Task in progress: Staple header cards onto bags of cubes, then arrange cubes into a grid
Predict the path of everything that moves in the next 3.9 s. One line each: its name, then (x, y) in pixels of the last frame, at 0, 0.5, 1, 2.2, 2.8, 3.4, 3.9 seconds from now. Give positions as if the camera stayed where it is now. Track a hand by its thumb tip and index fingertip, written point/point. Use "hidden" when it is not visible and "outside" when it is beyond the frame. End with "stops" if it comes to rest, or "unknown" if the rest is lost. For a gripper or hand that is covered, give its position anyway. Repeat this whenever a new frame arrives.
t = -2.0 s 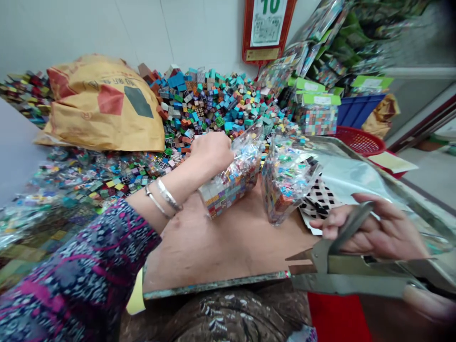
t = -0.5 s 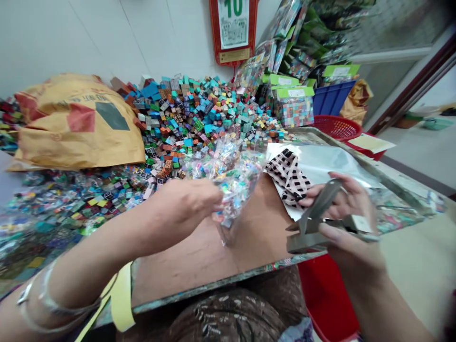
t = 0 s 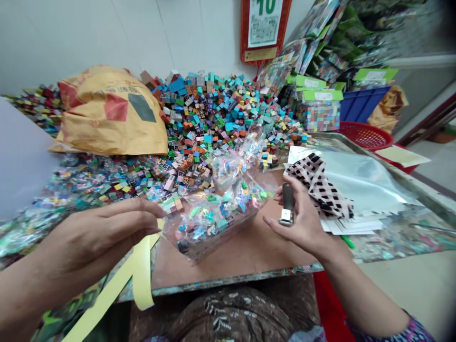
metal plier stapler: (287, 204) (287, 221) (287, 232) (291, 237) stops
clear bag of colorful cubes: (217, 219) (212, 216) (215, 216) (202, 229) (208, 227) (204, 232) (205, 231)
left hand: (146, 231)/(165, 237) (154, 230)/(153, 233) (167, 230)/(151, 237) (161, 224)/(158, 225) (197, 247)/(171, 207) (204, 249)/(173, 208) (200, 240)/(182, 215)

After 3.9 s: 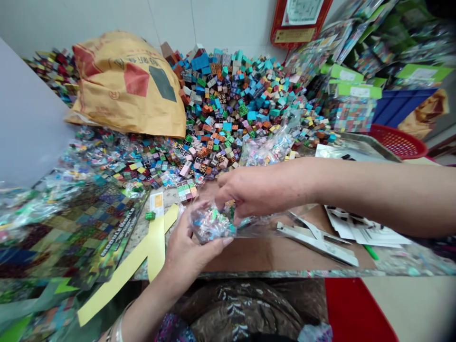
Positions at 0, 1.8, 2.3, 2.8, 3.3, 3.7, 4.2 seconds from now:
clear bag of colorful cubes: (228, 222) (241, 214) (241, 213) (242, 210) (241, 212) (242, 212) (234, 204)
left hand: (229, 233)/(206, 203) (208, 208)/(205, 218) (210, 208)/(206, 219) (205, 209)/(206, 215) (198, 205)/(199, 211) (199, 208)/(198, 211) (205, 209)/(205, 177)
right hand: (237, 222)/(222, 219) (258, 187)/(262, 195) (273, 193)/(246, 190) (254, 211)/(231, 169) (254, 191)/(249, 187) (253, 181)/(243, 184) (241, 173)/(245, 182)

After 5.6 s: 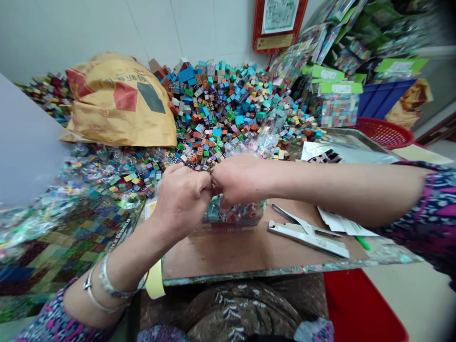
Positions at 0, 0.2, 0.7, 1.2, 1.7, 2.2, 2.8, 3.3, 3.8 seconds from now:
left hand: (206, 187)/(206, 197) (207, 190)/(207, 195) (216, 195)/(214, 201) (218, 195)/(211, 204) (220, 192)/(213, 203) (218, 194)/(212, 205) (218, 194)/(212, 203) stops
right hand: (225, 211)/(225, 196) (222, 201)/(221, 195) (228, 191)/(219, 175) (243, 203)/(240, 185) (250, 194)/(238, 185) (241, 197)/(235, 191) (244, 202)/(241, 183) (261, 188)/(260, 191) (248, 180)/(250, 188)

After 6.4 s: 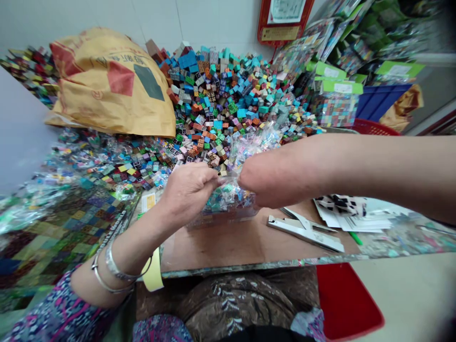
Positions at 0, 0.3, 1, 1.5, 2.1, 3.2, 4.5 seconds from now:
metal plier stapler: (305, 231) (305, 231) (305, 231) (305, 231) (297, 227) (291, 157) (226, 147)
clear bag of colorful cubes: (224, 201) (226, 202) (224, 202) (234, 198) (229, 200) (226, 201) (227, 206)
left hand: (219, 178)/(215, 188) (221, 178)/(215, 189) (220, 176)/(214, 190) (223, 178)/(210, 190) (215, 181)/(213, 189) (209, 178)/(214, 184) (210, 178)/(215, 185)

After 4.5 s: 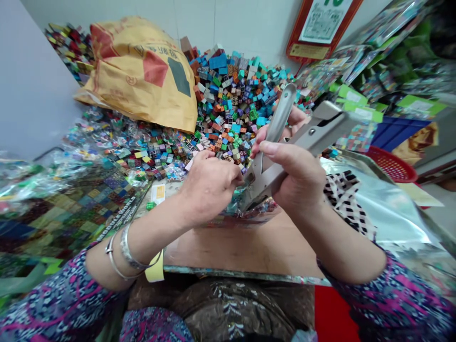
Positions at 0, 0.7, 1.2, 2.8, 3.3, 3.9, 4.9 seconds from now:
metal plier stapler: (285, 152) (292, 152) (290, 146) hidden (302, 222) (308, 225) (308, 225)
clear bag of colorful cubes: (239, 209) (246, 210) (246, 208) (247, 204) stops
left hand: (234, 178)/(236, 186) (254, 205)/(242, 189) (248, 198)/(238, 188) (242, 184)/(234, 193) (241, 185)/(237, 190) (137, 258)/(141, 243) (75, 275)/(73, 280)
right hand: (259, 144)/(269, 136) (268, 124)/(274, 109) (260, 112)/(285, 97) unknown

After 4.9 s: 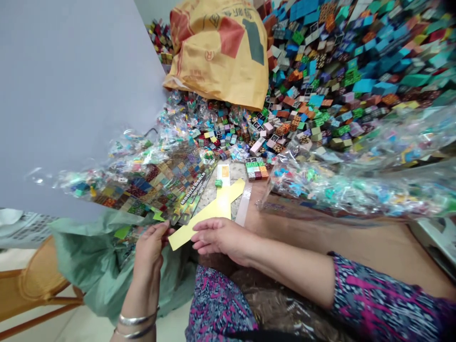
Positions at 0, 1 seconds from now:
left hand: (171, 222)/(169, 225) (162, 214)/(154, 211)
right hand: (195, 241)/(195, 232) (191, 218)/(193, 210)

